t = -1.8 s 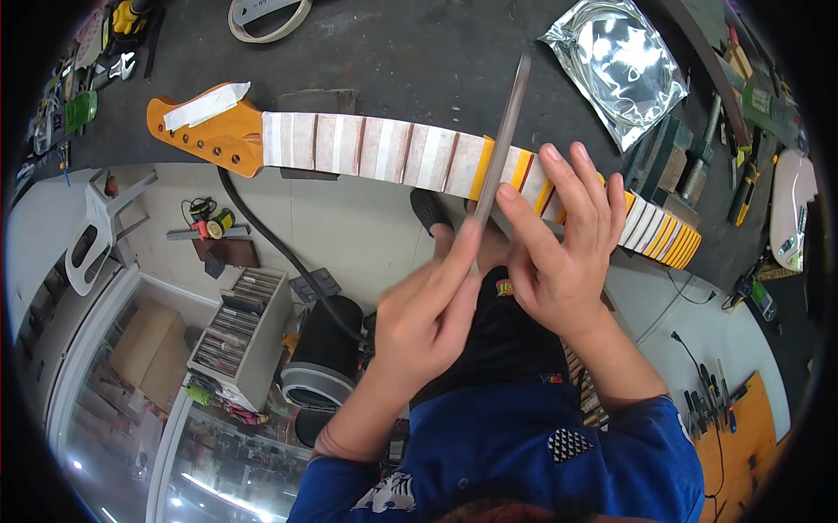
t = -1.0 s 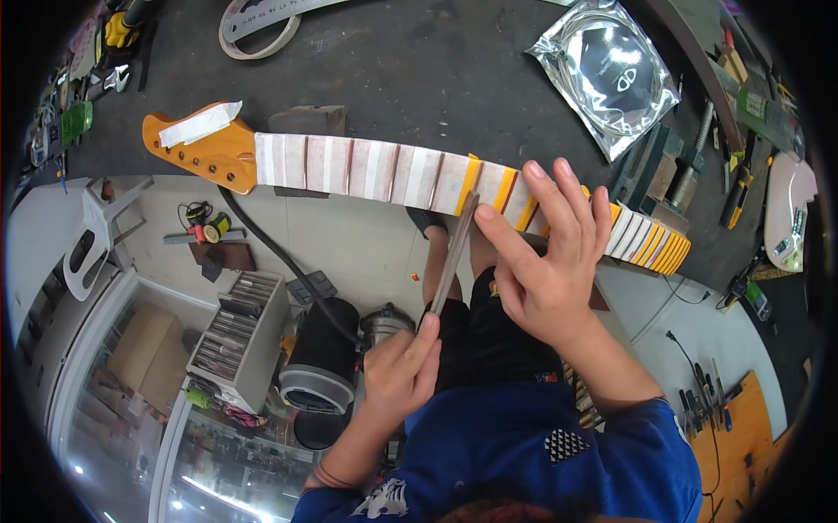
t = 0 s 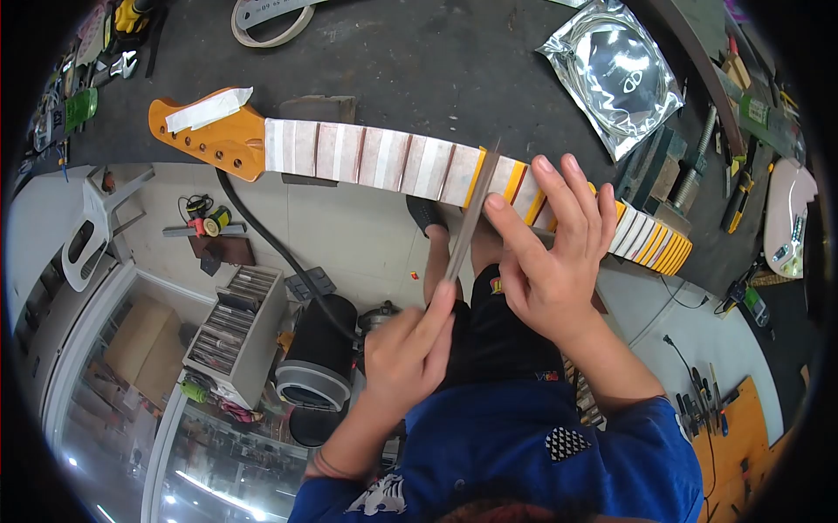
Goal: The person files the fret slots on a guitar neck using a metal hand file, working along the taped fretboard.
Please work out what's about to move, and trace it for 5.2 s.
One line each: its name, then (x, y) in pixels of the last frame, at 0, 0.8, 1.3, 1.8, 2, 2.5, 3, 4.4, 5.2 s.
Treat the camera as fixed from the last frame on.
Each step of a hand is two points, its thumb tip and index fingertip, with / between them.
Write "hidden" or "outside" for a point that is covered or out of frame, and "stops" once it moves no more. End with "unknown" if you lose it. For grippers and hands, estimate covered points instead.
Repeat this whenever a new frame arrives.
metal hand file with wooden handle: (467, 230) (448, 276) (489, 167) (492, 153) (453, 261) (452, 268) (453, 258) (481, 191) (452, 261)
left hand: (439, 317)/(443, 279) (431, 337)/(433, 318) (460, 274)/(473, 230) (464, 262)/(476, 217) (434, 326)/(440, 302) (430, 327)/(437, 302) (434, 321)/(440, 295) (447, 291)/(456, 261) (435, 320)/(439, 291)

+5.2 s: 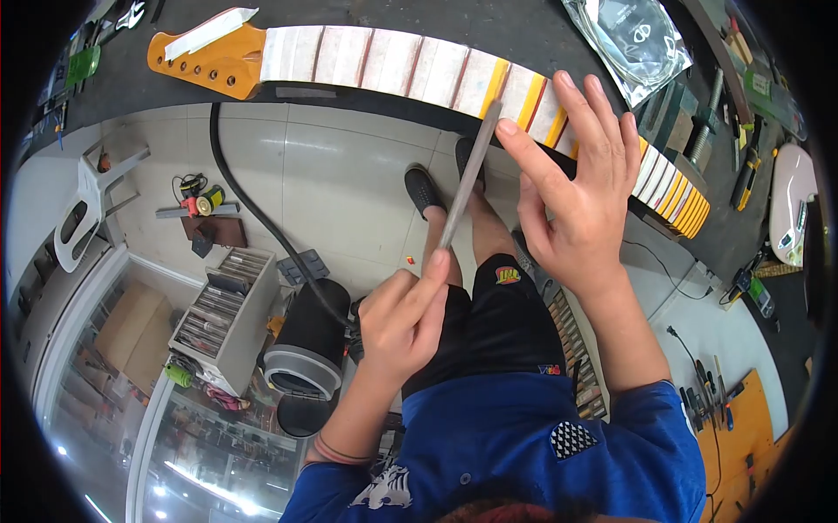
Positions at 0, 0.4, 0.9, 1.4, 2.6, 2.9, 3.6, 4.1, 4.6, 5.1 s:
metal hand file with wooden handle: (461, 200) (460, 207) (438, 178) (498, 119) (459, 217) (418, 269) (375, 439) (398, 486) (430, 495) outside
left hand: (439, 273)/(447, 231) (435, 282)/(443, 248) (417, 265)/(410, 217) (462, 234)/(466, 175) (438, 288)/(440, 251) (414, 325)/(405, 300) (345, 483)/(354, 475) outside/(383, 522) outside outside

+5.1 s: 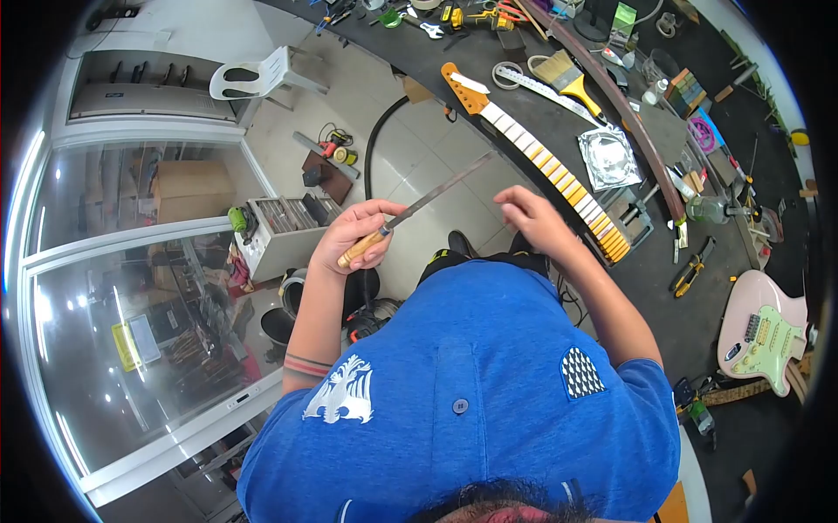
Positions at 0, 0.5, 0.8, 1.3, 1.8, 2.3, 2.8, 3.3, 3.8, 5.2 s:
metal hand file with wooden handle: (422, 203) (496, 213) (519, 221) (509, 161) (518, 175) (525, 185) (549, 167) (552, 165) (554, 162) (540, 179)
left hand: (380, 216)/(406, 212) (464, 231)/(479, 218) (487, 231)/(503, 224) (492, 189)/(494, 168) (498, 199)/(502, 182) (502, 205)/(510, 190) (521, 196)/(530, 181) (522, 195)/(531, 179) (525, 194)/(535, 175) (515, 205)/(527, 185)
right hand: (507, 208)/(499, 200) (525, 192)/(509, 197) (542, 200)/(525, 207) (557, 195)/(552, 181) (552, 197)/(550, 173) stops

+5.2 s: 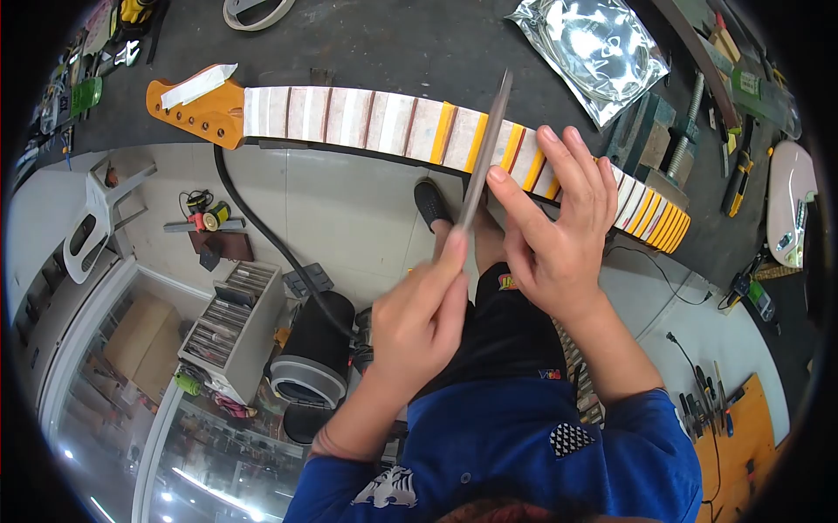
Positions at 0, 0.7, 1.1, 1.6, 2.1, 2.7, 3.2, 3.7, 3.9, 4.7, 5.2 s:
metal hand file with wooden handle: (478, 179) (485, 155) (501, 110) (495, 125) (491, 136) (446, 250) (448, 239) (489, 147) (436, 272) (494, 125) (496, 110)
left hand: (456, 277)/(459, 231) (457, 267)/(460, 222) (471, 240)/(471, 188) (469, 243)/(470, 191) (460, 254)/(462, 209) (431, 313)/(427, 287) (431, 312)/(418, 279) (463, 256)/(461, 211) (422, 333)/(422, 306) (460, 246)/(472, 201) (461, 237)/(473, 187)

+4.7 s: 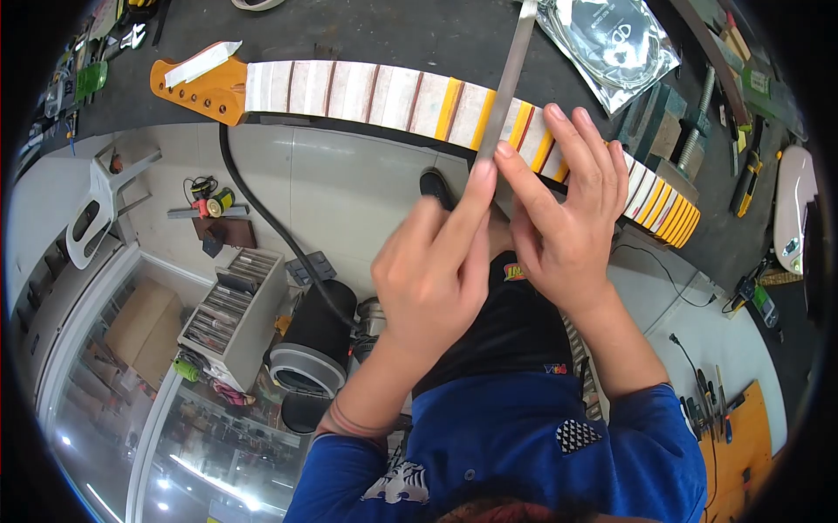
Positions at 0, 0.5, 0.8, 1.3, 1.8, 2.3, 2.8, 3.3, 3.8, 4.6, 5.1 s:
metal hand file with wooden handle: (501, 103) (504, 88) (457, 228) (462, 215) (472, 183) (481, 156) (489, 131) (499, 104) (508, 74) (472, 189) (482, 154)
left hand: (465, 229)/(478, 179) (465, 218)/(479, 164) (445, 292)/(447, 260) (443, 288)/(450, 255) (448, 275)/(455, 235) (452, 264)/(460, 221) (460, 250)/(470, 202) (470, 227)/(477, 176) (478, 206)/(489, 150) (447, 279)/(453, 238) (457, 262)/(462, 218)

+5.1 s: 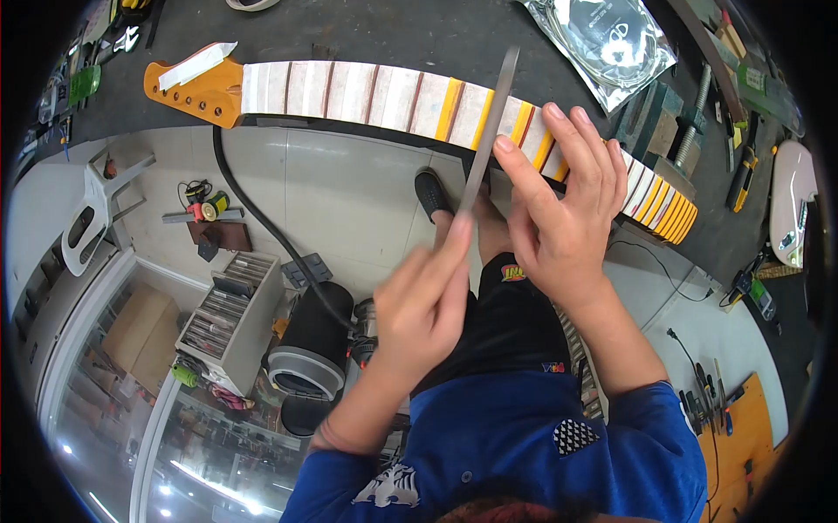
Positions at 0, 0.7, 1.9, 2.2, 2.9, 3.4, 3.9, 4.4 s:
metal hand file with wooden handle: (482, 154) (481, 161) (492, 116) (459, 221) (502, 91) (508, 63) (412, 170) (452, 234)
left hand: (458, 262)/(464, 219) (459, 260)/(463, 215) (469, 241)/(477, 191) (442, 292)/(449, 254) (473, 223)/(483, 167) (484, 193)/(477, 122) (411, 259)/(380, 202) (422, 302)/(428, 279)

